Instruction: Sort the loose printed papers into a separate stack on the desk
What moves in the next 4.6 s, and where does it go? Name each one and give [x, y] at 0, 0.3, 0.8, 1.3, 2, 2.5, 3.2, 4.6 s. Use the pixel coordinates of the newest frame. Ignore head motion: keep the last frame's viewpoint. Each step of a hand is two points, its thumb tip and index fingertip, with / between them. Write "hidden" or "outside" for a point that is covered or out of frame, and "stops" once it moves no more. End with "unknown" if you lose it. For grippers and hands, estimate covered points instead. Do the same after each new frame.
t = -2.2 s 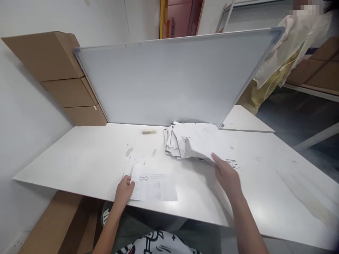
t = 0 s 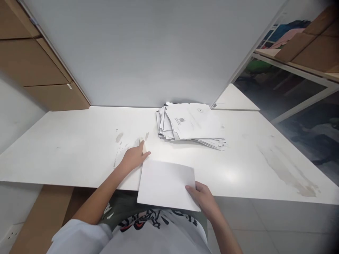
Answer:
small blank white sheet: [167, 185] [165, 175] [168, 174] [190, 176] [109, 133] [106, 134] stops
large sheet with QR code and round seal: [194, 121] [194, 121] [194, 121] [194, 121] [194, 121] [202, 117] [198, 121] [211, 144]
left hand: [149, 152]/[144, 142] [147, 142]/[147, 135] [150, 144]/[154, 142] [146, 145]/[152, 141] [98, 129]/[95, 125] unknown
right hand: [187, 185]/[184, 188] [182, 175]/[181, 177] [185, 172]/[183, 174] [209, 178]/[205, 180] [177, 134]/[183, 126] [206, 131]/[205, 130] [187, 131]/[186, 130] [191, 162]/[183, 153]

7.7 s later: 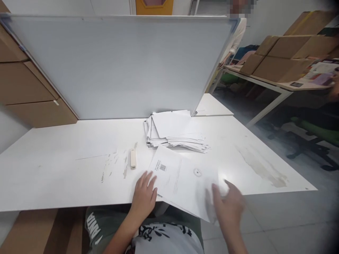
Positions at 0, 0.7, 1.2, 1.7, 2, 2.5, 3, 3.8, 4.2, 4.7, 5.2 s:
large sheet with QR code and round seal: [183, 181] [192, 181] [183, 172] [180, 178] [206, 184] [194, 183] [178, 183] [178, 168] [182, 176] [166, 212] [171, 197]
left hand: [155, 190]/[159, 179] [153, 174]/[148, 164] [151, 167]/[155, 168] [152, 168]/[154, 169] [152, 169]/[153, 168] [153, 173]/[153, 166] [151, 171]/[147, 161] [145, 172]/[142, 167] [145, 179]/[142, 177] [129, 192]/[127, 203] [129, 178]/[128, 179]
right hand: [213, 184]/[223, 179] [220, 191]/[216, 185] [222, 177]/[217, 176] [199, 170]/[204, 165] [228, 183]/[246, 182] unknown

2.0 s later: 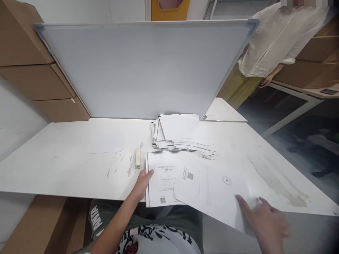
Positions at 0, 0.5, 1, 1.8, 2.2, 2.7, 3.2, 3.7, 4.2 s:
large sheet with QR code and round seal: [211, 190] [197, 188] [180, 186] [181, 170] [184, 179] [166, 211] [172, 199] [172, 197] [174, 194]
left hand: [155, 169]/[156, 168] [157, 173]/[157, 166] [155, 171]/[151, 161] [148, 171]/[146, 166] [148, 178]/[145, 176] [132, 189]/[129, 199] [133, 176]/[131, 176] [134, 168]/[134, 165] [146, 175]/[144, 161]

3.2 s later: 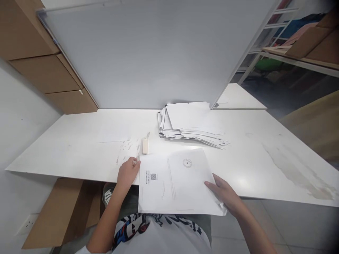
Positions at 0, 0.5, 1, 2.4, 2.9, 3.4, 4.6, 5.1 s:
large sheet with QR code and round seal: [177, 183] [178, 182] [180, 179] [114, 134] [114, 131] stops
large printed form: hidden hidden hidden hidden hidden [195, 107] [224, 92] [170, 116]
small white sheet with faint print: hidden hidden hidden hidden hidden [186, 127] [212, 119] [201, 127]
left hand: [139, 162]/[138, 163] [141, 156]/[141, 152] [152, 162]/[150, 149] [95, 138]/[94, 135] [116, 134]/[116, 130] [176, 140]/[182, 141] [194, 95]/[191, 95] [156, 106]/[152, 107]
right hand: [205, 180]/[199, 174] [205, 179]/[200, 173] [205, 176]/[200, 172] [184, 156]/[181, 152] [182, 130]/[184, 122] [204, 119]/[199, 121] [235, 114]/[236, 108] [219, 113]/[220, 110]

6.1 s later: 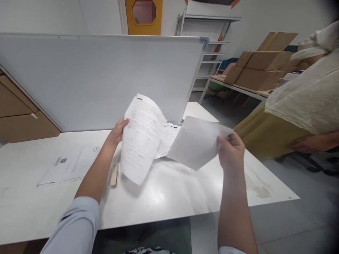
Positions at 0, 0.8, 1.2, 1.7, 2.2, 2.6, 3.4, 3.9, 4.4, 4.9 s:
large printed form: [142, 138] [163, 146] stops
small white sheet with faint print: [197, 143] [173, 155] [162, 180] [219, 173] [152, 201] [143, 197] [141, 216] [133, 213] [139, 212] [141, 209]
small white paper slip: hidden hidden [139, 189] [140, 197] [124, 191] [116, 181] hidden hidden hidden hidden
left hand: [132, 120]/[133, 118] [158, 154]/[160, 157] [137, 172]/[134, 169] [133, 203]/[129, 192] [129, 206]/[139, 195] [122, 196]/[127, 184] [118, 220]/[121, 214] [107, 217]/[112, 211] [104, 194]/[107, 188] [127, 167]/[131, 165]
right hand: [218, 136]/[220, 133] [188, 143]/[188, 139] [172, 168]/[172, 168] [223, 180]/[227, 180] [135, 218]/[129, 194] [161, 189]/[159, 180] [159, 208]/[155, 203] [154, 203]/[153, 205] [154, 199]/[155, 203] [155, 195]/[156, 198]

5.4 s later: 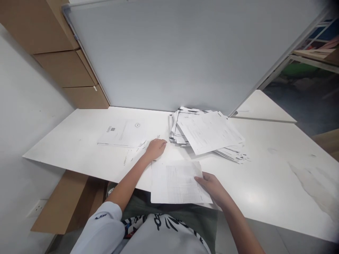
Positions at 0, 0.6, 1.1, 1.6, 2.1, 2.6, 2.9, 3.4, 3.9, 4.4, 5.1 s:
large printed form: [208, 132] [208, 132] [208, 132] [208, 132] [208, 132] [207, 127] [212, 135] [239, 159] [250, 175] [220, 176] [219, 193]
second large printed form: hidden hidden hidden hidden hidden hidden hidden [207, 127] [209, 128] [180, 169] [172, 187]
small white sheet with faint print: [179, 182] [179, 180] [177, 180] [199, 182] [122, 132] [125, 130] stops
left hand: [165, 144]/[168, 144] [164, 144]/[167, 144] [160, 145]/[166, 144] [160, 163]/[162, 156] [107, 136]/[109, 133] [123, 144]/[124, 136] [121, 141]/[123, 137] [200, 164]/[210, 155] [199, 149]/[210, 147] [174, 186]/[185, 185] [160, 192]/[161, 181]
right hand: [194, 176]/[193, 179] [194, 175]/[192, 177] [192, 173]/[189, 175] [223, 180]/[216, 180] [200, 168]/[195, 163] [197, 147]/[197, 137] [212, 157]/[208, 150] [245, 194]/[242, 185] [247, 206]/[244, 195] [193, 192]/[195, 176] [208, 214]/[195, 196]

